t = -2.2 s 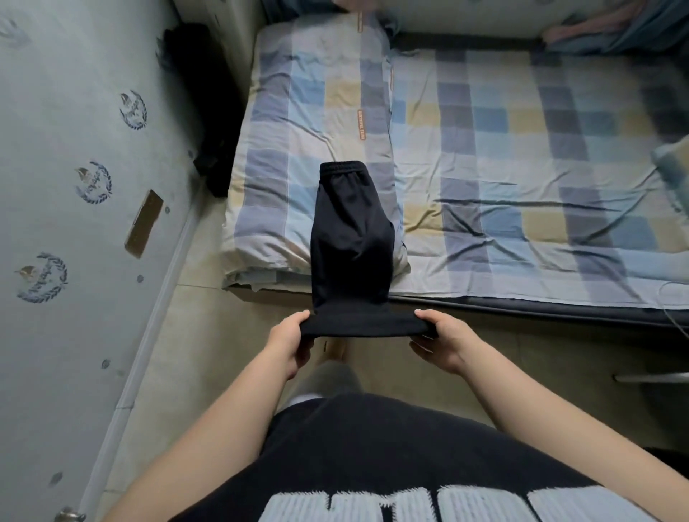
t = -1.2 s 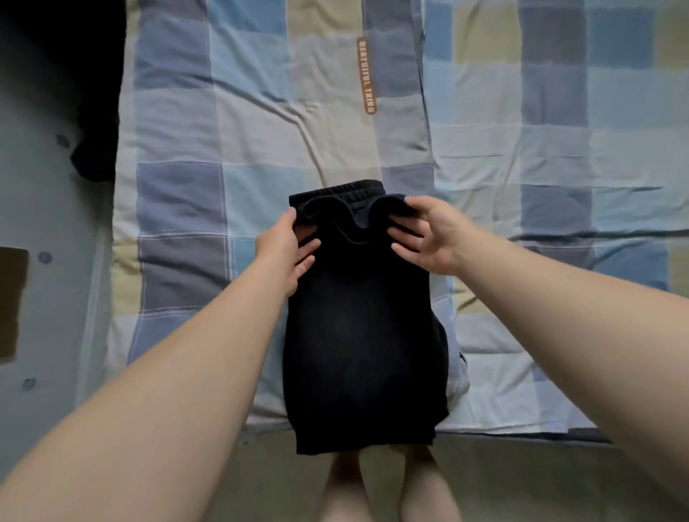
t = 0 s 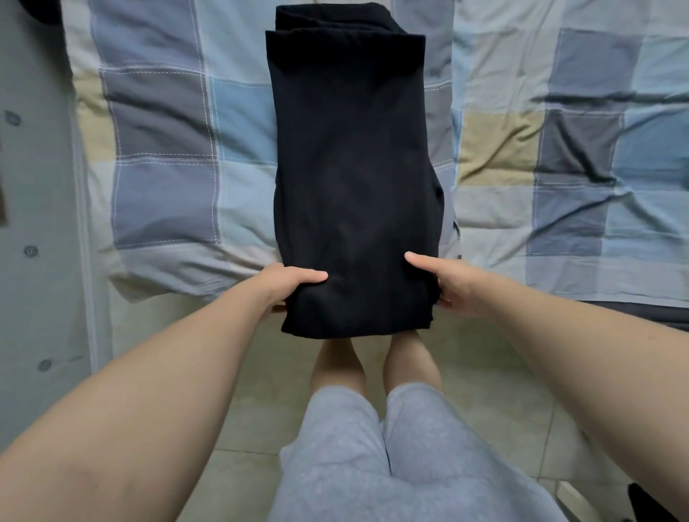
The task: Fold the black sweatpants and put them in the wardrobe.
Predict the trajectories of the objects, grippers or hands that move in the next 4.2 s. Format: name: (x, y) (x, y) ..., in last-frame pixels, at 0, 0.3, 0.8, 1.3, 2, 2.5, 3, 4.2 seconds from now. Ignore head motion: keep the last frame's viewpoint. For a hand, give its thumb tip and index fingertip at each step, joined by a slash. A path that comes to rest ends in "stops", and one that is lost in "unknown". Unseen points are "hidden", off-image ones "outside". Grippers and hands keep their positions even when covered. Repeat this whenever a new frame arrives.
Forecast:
black sweatpants: (353, 178) (357, 187) (362, 258) (359, 177) (349, 159) (360, 169) (375, 210) hidden
left hand: (328, 278)/(313, 273) (330, 308)/(326, 315) (324, 376)/(310, 382) (277, 149)/(285, 160) (349, 199)/(328, 155) (326, 151)/(290, 166) (343, 194)/(337, 230) unknown
right hand: (400, 258)/(405, 266) (400, 293)/(408, 288) (442, 386)/(439, 381) (441, 132)/(431, 145) (381, 207)/(393, 164) (407, 164)/(414, 165) (420, 191)/(419, 224) unknown

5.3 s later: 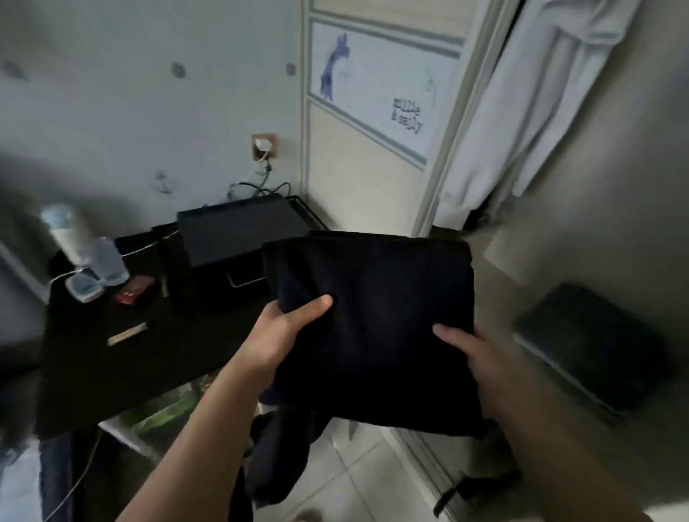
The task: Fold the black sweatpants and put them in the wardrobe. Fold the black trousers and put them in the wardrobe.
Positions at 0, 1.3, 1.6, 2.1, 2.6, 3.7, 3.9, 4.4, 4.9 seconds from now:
black sweatpants: (377, 328) (609, 308) (606, 326) (597, 335) (597, 332) (609, 330) (609, 330) (609, 330) hidden
black trousers: (282, 452) (282, 452) (282, 452) (282, 452) (282, 452) (282, 452) (282, 452) (282, 452) (369, 382)
left hand: (332, 299)/(329, 299) (596, 285)/(583, 288) (590, 301)/(572, 286) (591, 329)/(596, 311) (575, 336)/(584, 316) (492, 344)/(486, 318) (449, 362)/(445, 337) (316, 370)/(303, 344) (307, 359)/(308, 355)
right hand: (427, 327)/(421, 311) (654, 334)/(670, 334) (647, 349)/(675, 363) (611, 346)/(641, 355) (598, 355)/(630, 355) (515, 357)/(519, 336) (481, 367)/(480, 341) (391, 355)/(384, 315) (364, 337)/(359, 328)

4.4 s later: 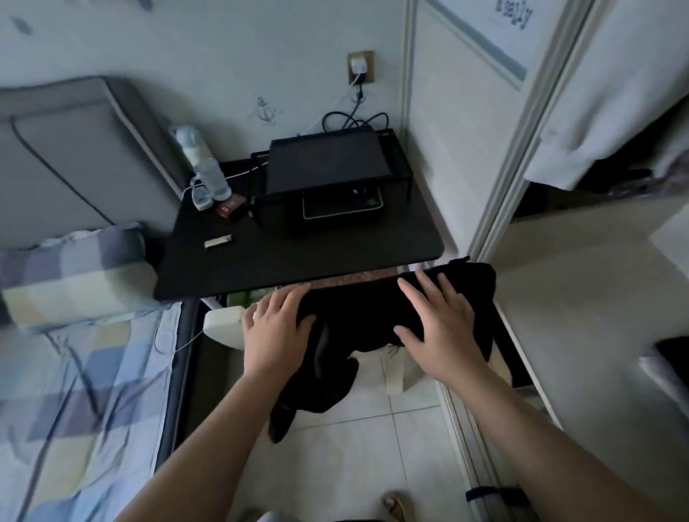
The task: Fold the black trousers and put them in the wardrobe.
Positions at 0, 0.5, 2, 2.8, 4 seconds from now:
black trousers: (366, 321) (334, 335) outside outside outside
left hand: (309, 315)/(304, 287) (293, 302)/(297, 299) outside outside outside
right hand: (396, 326)/(401, 280) (369, 297)/(367, 286) outside outside outside

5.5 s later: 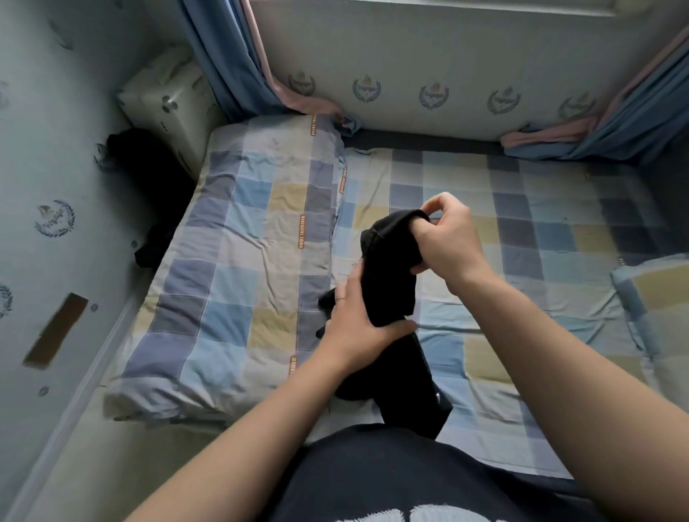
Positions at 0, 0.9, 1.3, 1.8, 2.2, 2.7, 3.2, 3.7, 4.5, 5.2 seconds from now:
black trousers: (393, 317) (349, 365) (380, 334) (370, 349) (365, 351) (368, 344) (382, 286) (412, 51) outside outside
left hand: (412, 324)/(371, 262) (370, 295)/(368, 296) (329, 303)/(342, 291) (269, 331)/(282, 324) (250, 347)/(246, 336) (265, 320)/(274, 313) (271, 225)/(266, 233) outside unknown
right hand: (413, 220)/(417, 218) (373, 325)/(375, 292) (447, 271)/(424, 260) (509, 349)/(492, 342) (519, 365)/(508, 359) (488, 347)/(485, 335) (511, 246)/(528, 257) outside unknown

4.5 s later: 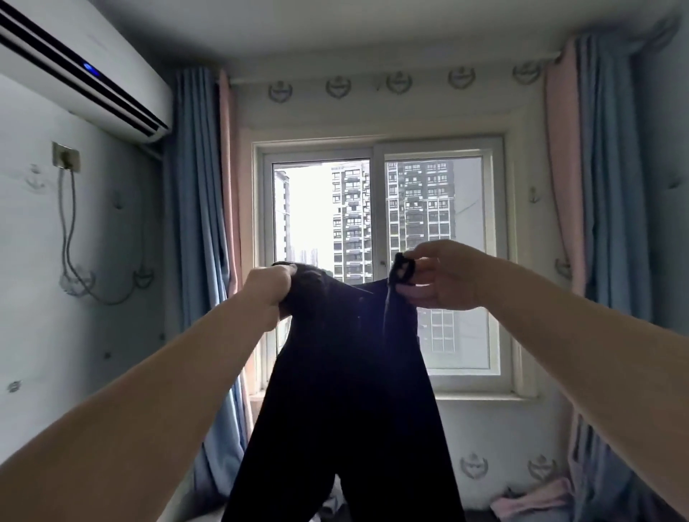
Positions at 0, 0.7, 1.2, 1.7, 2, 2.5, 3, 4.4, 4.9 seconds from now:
black trousers: (344, 404) (389, 408) (340, 386) (286, 380) (264, 449) outside outside outside outside
left hand: (297, 273)/(301, 273) (354, 305)/(348, 278) (273, 294)/(287, 262) (198, 239)/(194, 208) (91, 206)/(105, 162) outside (1, 456)/(16, 416) outside outside
right hand: (401, 263)/(399, 274) (342, 258)/(345, 265) (363, 325)/(350, 340) (325, 260)/(336, 252) (331, 236)/(345, 218) (341, 254)/(372, 246) (203, 472)/(220, 464) outside outside

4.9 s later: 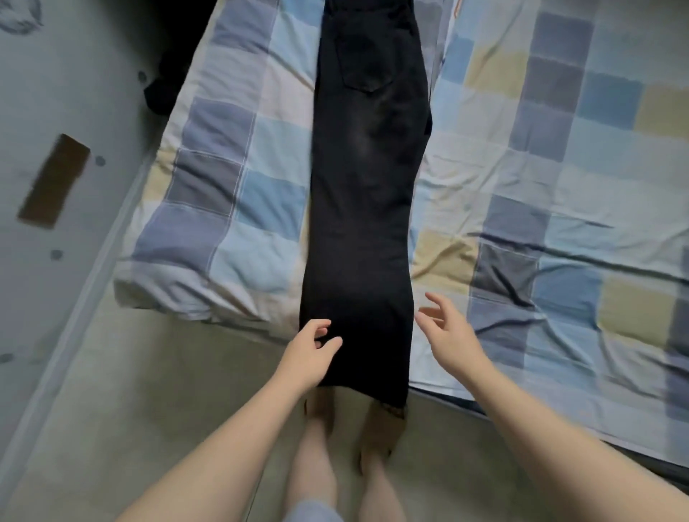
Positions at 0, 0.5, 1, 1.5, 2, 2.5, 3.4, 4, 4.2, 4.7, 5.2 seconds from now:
black trousers: (361, 194) (361, 194) (363, 273) (353, 237) (302, 363) outside (279, 338) (337, 250) (341, 254) (340, 244) (339, 248)
left hand: (339, 340)/(331, 324) (327, 356)/(303, 339) (324, 396)/(318, 385) (253, 427)/(261, 436) outside outside (145, 367)/(140, 389) (306, 140)/(314, 145) (317, 140)/(330, 158) (301, 237)/(297, 235) (299, 309)/(278, 302)
right hand: (416, 313)/(422, 294) (399, 362)/(414, 345) (377, 404)/(382, 398) (386, 458)/(387, 454) outside outside (380, 426)/(364, 432) (416, 155)/(409, 162) (403, 165)/(399, 175) (388, 280)/(395, 276) (350, 336)/(359, 334)

